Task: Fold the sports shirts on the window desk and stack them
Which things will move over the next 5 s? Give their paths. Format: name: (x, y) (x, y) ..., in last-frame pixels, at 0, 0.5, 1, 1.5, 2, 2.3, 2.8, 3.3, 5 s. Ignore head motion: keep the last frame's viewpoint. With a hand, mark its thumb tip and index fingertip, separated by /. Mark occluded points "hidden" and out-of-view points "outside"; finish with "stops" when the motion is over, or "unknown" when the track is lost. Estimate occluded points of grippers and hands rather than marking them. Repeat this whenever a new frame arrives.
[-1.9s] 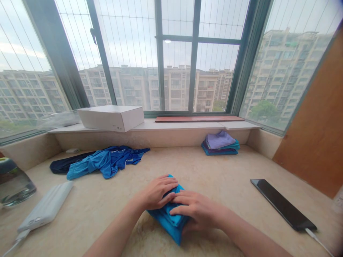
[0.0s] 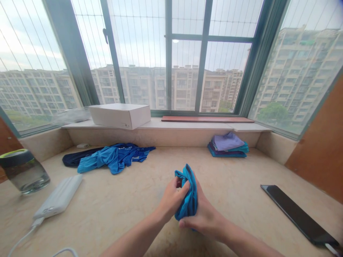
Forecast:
turquoise sports shirt: (188, 193) (189, 200) (192, 197) (187, 194) (185, 186) (187, 187) (193, 189) (228, 139) (230, 143)
blue Yantai marathon shirt: (115, 157) (115, 157) (115, 157) (115, 157) (115, 157) (115, 157) (115, 157) (115, 157) (98, 162)
left hand: (192, 180)/(190, 181) (184, 175)/(188, 180) (186, 179)/(187, 183) (183, 177)/(191, 178) unknown
right hand: (178, 227)/(188, 172) (190, 192)/(184, 185) (203, 174)/(193, 176) (185, 210)/(183, 179) (194, 192)/(186, 183) (195, 181)/(185, 183) (194, 181)/(191, 177) (228, 131)/(237, 136) (113, 175)/(114, 168)

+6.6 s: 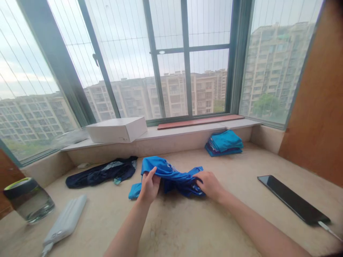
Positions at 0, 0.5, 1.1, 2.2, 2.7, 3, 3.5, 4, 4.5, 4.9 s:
blue Yantai marathon shirt: (170, 178) (177, 162) (159, 189) (147, 206) hidden (155, 212) (167, 211) (176, 198) (177, 192) (179, 189)
left hand: (156, 166)/(156, 165) (119, 158)/(122, 155) (161, 197)/(161, 184) (150, 163)/(155, 165) unknown
right hand: (197, 181)/(192, 177) (242, 137)/(236, 133) (206, 186)/(199, 176) (185, 212)/(181, 181) outside/(161, 242) (189, 147)/(190, 138) (183, 227)/(179, 210) (183, 193)/(181, 194) (190, 206)/(188, 196) (196, 206)/(192, 204)

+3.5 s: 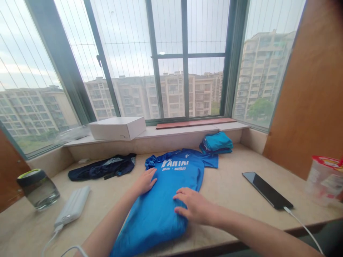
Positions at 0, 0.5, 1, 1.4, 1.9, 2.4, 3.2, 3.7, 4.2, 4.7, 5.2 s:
blue Yantai marathon shirt: (163, 196) (173, 183) (174, 180) (176, 176) (178, 203) (180, 209) (187, 214) (185, 210) stops
left hand: (156, 179)/(157, 171) (168, 194)/(170, 184) (174, 218)/(178, 202) (155, 182)/(156, 183) (139, 196)/(142, 205) (166, 195)/(167, 190) (170, 183)/(168, 173) (162, 177)/(159, 172) (155, 177)/(152, 172) (154, 179)/(148, 175) (154, 179)/(149, 175)
right hand: (176, 210)/(174, 198) (177, 184)/(175, 185) (183, 196)/(182, 188) (188, 196)/(185, 195) (217, 191)/(214, 197) (201, 203)/(194, 194) (197, 173)/(197, 166) (214, 169)/(217, 168) (196, 175)/(192, 169) (200, 177)/(201, 171) (221, 157)/(221, 159)

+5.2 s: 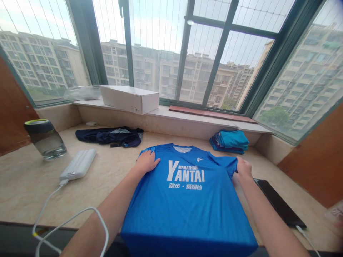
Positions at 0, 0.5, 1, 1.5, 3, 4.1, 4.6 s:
blue Yantai marathon shirt: (186, 194) (185, 194) (185, 193) (183, 189) (182, 189) (181, 184) (186, 190)
left hand: (159, 159)/(154, 153) (159, 159)/(154, 154) (159, 159)/(154, 153) (149, 165)/(148, 164) (170, 160)/(168, 152) (172, 154)/(171, 146) (137, 236)/(148, 212)
right hand: (236, 155)/(234, 158) (203, 160)/(198, 162) (202, 160)/(205, 155) (196, 161)/(199, 155) (195, 161)/(197, 155) (194, 155)/(195, 148) (243, 251)/(230, 232)

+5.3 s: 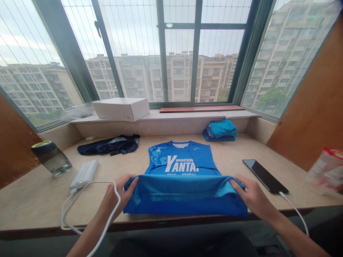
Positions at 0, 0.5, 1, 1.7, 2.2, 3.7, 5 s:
blue Yantai marathon shirt: (182, 180) (182, 181) (184, 186) (186, 172) (186, 172) (185, 187) (187, 177)
left hand: (138, 181)/(140, 179) (147, 198)/(150, 186) (147, 166)/(147, 170) (162, 177)/(162, 167) (164, 180)/(163, 169) (143, 147)/(142, 144) (149, 179)/(152, 176)
right hand: (230, 182)/(225, 183) (218, 194)/(213, 189) (220, 163)/(220, 166) (213, 166)/(210, 162) (221, 159)/(217, 158) (217, 141)/(214, 138) (230, 174)/(225, 173)

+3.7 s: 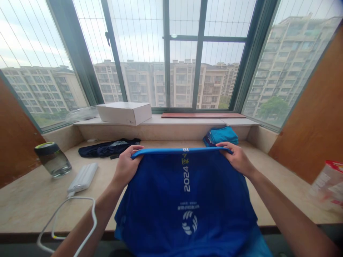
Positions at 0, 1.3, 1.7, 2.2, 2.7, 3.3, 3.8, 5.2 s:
blue Yantai marathon shirt: (185, 196) (187, 185) (182, 178) (185, 171) (188, 166) (183, 193) (185, 198) (177, 166)
left hand: (144, 153)/(143, 149) (149, 186)/(152, 182) (163, 175)/(167, 169) (168, 180)/(171, 175) (166, 179)/(170, 177) (168, 241)/(175, 224) unknown
right hand: (218, 149)/(215, 146) (231, 184)/(226, 182) (205, 174)/(204, 166) (195, 163)/(191, 160) (171, 199)/(169, 186) (201, 240)/(189, 236) (213, 223)/(205, 217) (187, 194)/(180, 177)

